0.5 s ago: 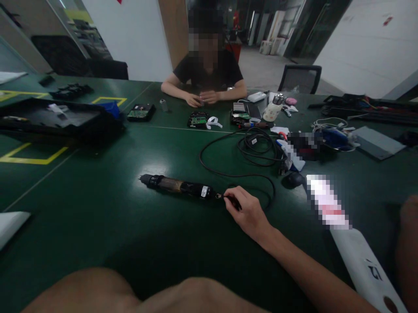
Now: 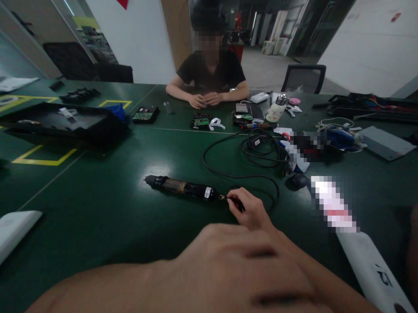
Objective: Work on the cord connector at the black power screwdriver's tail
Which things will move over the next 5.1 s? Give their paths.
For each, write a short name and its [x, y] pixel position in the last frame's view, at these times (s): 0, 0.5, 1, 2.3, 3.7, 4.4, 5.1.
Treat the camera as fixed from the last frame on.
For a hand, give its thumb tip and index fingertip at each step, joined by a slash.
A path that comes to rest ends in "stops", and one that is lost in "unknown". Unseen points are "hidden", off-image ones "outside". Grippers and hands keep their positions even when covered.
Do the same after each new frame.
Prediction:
left hand: [264, 291]/[278, 274] [219, 200]/[224, 193] [218, 202]/[224, 196] [219, 200]/[223, 195] stops

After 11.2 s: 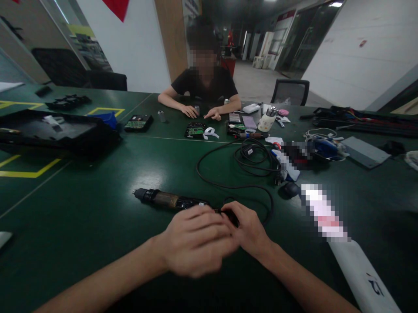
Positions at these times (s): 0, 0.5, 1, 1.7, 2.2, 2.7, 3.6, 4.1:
left hand: [214, 254]/[232, 243] [215, 217]/[228, 204] [215, 218]/[228, 202] [214, 216]/[228, 203] [214, 218]/[228, 204] [215, 214]/[227, 201] stops

